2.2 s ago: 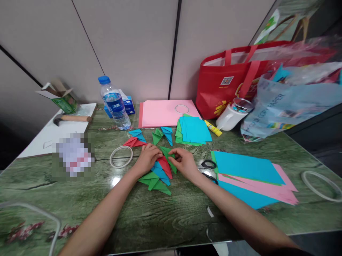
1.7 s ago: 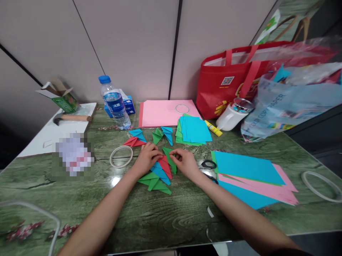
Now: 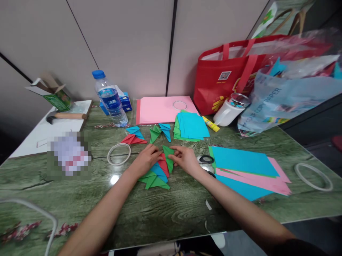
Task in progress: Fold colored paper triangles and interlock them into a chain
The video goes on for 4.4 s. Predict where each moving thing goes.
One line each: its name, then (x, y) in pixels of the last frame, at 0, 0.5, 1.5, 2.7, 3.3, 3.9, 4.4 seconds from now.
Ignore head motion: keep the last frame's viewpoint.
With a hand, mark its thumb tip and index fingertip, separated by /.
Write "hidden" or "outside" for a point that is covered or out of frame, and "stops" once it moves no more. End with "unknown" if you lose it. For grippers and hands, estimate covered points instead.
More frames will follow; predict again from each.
left hand: (163, 158)/(163, 156) (163, 159)/(160, 158) (162, 158)/(163, 155) (159, 162)/(162, 160) (159, 161)/(155, 162) (160, 156)/(158, 157) (159, 157)/(158, 159)
right hand: (168, 156)/(168, 150) (169, 155)/(171, 157) (171, 158)/(171, 152) (170, 158)/(170, 154) (171, 159)/(170, 156) (170, 163)/(167, 160) (170, 173)/(165, 157)

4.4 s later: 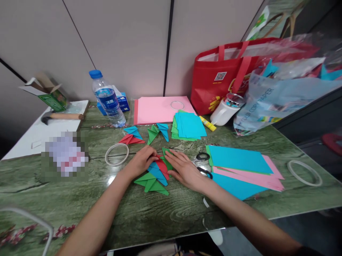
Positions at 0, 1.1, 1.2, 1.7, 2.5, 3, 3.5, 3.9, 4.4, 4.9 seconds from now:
left hand: (157, 157)/(156, 159) (159, 157)/(160, 154) (159, 156)/(160, 154) (162, 164)/(160, 156) (162, 164)/(160, 155) (161, 158)/(159, 157) (160, 156)/(163, 154) (161, 157)/(163, 157) stops
right hand: (168, 172)/(163, 157) (168, 171)/(164, 160) (171, 170)/(164, 160) (172, 171)/(164, 159) (167, 176)/(164, 161) (167, 176)/(165, 164) stops

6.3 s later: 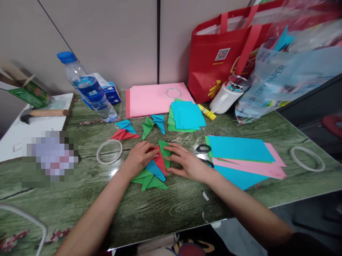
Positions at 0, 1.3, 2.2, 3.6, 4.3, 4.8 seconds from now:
left hand: (158, 155)/(160, 152) (157, 155)/(159, 155) (157, 155)/(158, 155) (154, 155)/(156, 157) (155, 156)/(155, 161) (156, 155)/(155, 156)
right hand: (169, 172)/(166, 162) (169, 172)/(167, 164) (166, 151)/(165, 143) (162, 157)/(164, 150) (162, 162)/(161, 158) (162, 158)/(164, 145)

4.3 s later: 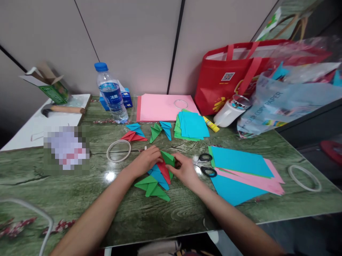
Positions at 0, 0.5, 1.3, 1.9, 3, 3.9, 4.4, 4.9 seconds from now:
left hand: (162, 159)/(161, 163) (163, 157)/(162, 158) (164, 169)/(163, 166) (164, 169)/(163, 168) (164, 171)/(166, 167) (163, 168)/(162, 154) (165, 172)/(161, 162) (164, 165)/(166, 159)
right hand: (167, 165)/(167, 162) (168, 161)/(171, 150) (175, 177)/(168, 168) (173, 179)/(166, 171) (174, 157)/(170, 156) (171, 170)/(167, 163) stops

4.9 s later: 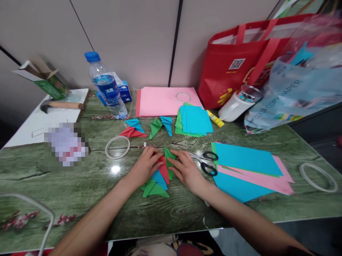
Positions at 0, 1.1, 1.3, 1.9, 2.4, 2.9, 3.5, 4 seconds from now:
green folded paper triangle: (169, 159) (154, 172) (154, 174) (154, 175) (154, 173) (159, 164) (166, 161) (157, 172)
green, blue and red paper triangle chain: (158, 178) (150, 182) stops
left hand: (163, 162)/(165, 156) (156, 160)/(160, 163) (157, 161)/(160, 164) (155, 160)/(156, 163) (153, 162)/(154, 168) stops
right hand: (170, 167)/(166, 160) (163, 178)/(158, 179) (162, 180)/(159, 181) (163, 179)/(163, 185) (163, 178)/(164, 185) (169, 172)/(167, 176) (172, 165)/(173, 169) (165, 178)/(163, 181)

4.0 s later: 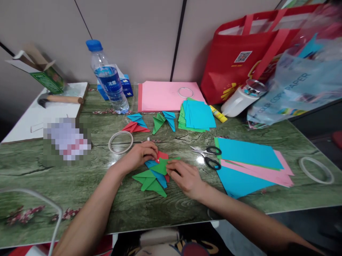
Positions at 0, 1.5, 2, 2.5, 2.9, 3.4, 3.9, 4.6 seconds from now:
green folded paper triangle: (161, 166) (161, 167) (161, 169) (158, 166) (161, 158) (169, 153) (171, 154) (171, 158)
left hand: (157, 157)/(158, 162) (160, 158)/(160, 160) (163, 158)/(159, 159) (156, 156)/(159, 159) (157, 158)/(161, 158) (161, 153)/(161, 155) (164, 155)/(162, 156) (163, 157)/(162, 158)
right hand: (170, 172)/(168, 174) (169, 175)/(166, 175) (169, 175)/(166, 175) (168, 170)/(164, 169) (171, 159)/(170, 159) (173, 155)/(173, 147) (171, 160)/(174, 150) (169, 166)/(168, 152)

